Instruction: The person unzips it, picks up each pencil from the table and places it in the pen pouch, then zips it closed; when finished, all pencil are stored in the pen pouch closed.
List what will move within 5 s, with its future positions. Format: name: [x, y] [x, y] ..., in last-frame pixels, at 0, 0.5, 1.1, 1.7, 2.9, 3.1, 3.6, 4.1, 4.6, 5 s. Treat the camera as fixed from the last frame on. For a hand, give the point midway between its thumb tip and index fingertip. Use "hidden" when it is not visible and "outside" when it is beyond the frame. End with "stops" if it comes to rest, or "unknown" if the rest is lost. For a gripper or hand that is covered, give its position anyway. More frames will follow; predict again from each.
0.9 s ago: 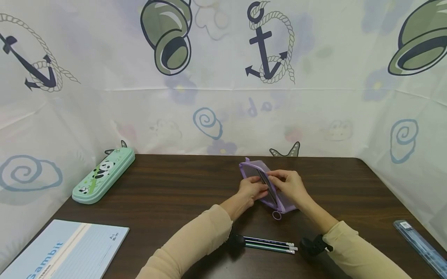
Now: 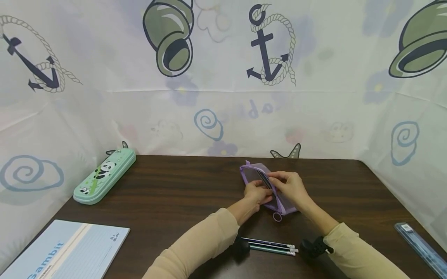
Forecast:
navy blue pencil: [257, 241] [257, 241] [257, 241] [256, 243] [256, 235] [254, 232] [246, 200] [258, 189] [268, 190] [270, 191]
left hand: [262, 186] [262, 187] [254, 233] [248, 239] [244, 234] [243, 231] [241, 201] [252, 185] [259, 185] [262, 185]

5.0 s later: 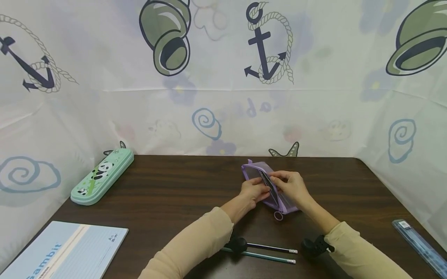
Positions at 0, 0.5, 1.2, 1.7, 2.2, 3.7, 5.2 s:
black pencil: [258, 246] [258, 246] [258, 246] [258, 246] [258, 247] [256, 230] [268, 188]
left hand: [261, 183] [262, 187] [266, 210] [251, 239] [248, 243] [243, 232] [257, 183]

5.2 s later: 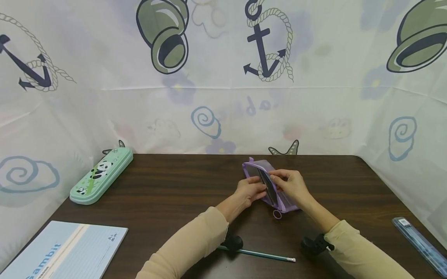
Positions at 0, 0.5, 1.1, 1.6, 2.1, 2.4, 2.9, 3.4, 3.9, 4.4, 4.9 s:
teal pencil: [255, 253] [255, 253] [255, 253] [255, 253] [255, 253] [255, 253] [255, 255] [257, 254] [260, 255] [256, 245] [243, 207]
left hand: [257, 182] [260, 182] [260, 185] [266, 208] [252, 241] [249, 247] [248, 251] [247, 252] [248, 253] [244, 244] [238, 207]

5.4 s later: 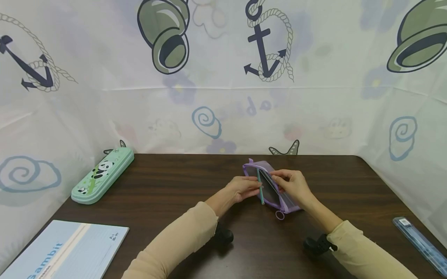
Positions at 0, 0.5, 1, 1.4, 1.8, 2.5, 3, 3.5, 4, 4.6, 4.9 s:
purple mesh pen pouch: [270, 187] [269, 187] [269, 188] [268, 188] [268, 189] [268, 191] [269, 193] [267, 196] [255, 188] stops
left hand: [253, 181] [260, 182] [260, 183] [258, 184] [255, 186] [224, 170] [230, 176] [231, 185] [219, 182] [217, 186] [217, 185]
right hand: [266, 176] [265, 177] [262, 178] [264, 178] [264, 178] [267, 180] [268, 184] [268, 191] [281, 187] [281, 190] [280, 191]

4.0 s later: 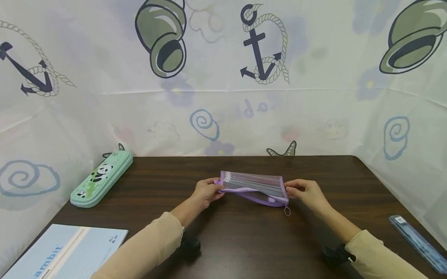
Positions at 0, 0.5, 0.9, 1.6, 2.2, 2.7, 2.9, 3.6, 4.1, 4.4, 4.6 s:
left hand: [218, 183] [215, 187] [215, 186] [241, 184] [270, 206] [273, 206] [275, 207] [279, 209] stops

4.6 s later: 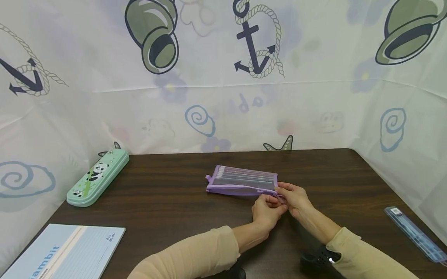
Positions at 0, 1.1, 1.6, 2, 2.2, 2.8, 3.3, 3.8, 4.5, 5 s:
purple mesh pen pouch: [244, 182] [245, 182] [245, 182] [245, 182] [245, 182] [246, 179] [247, 179] [249, 179] [252, 178] [252, 177]
left hand: [277, 204] [268, 202] [271, 203] [266, 198] [263, 196] [252, 193] [243, 190] [232, 189] [218, 186] [210, 185]
right hand: [270, 186] [271, 185] [271, 186] [271, 186] [271, 185] [271, 185] [272, 184] [274, 184] [277, 183] [279, 182]

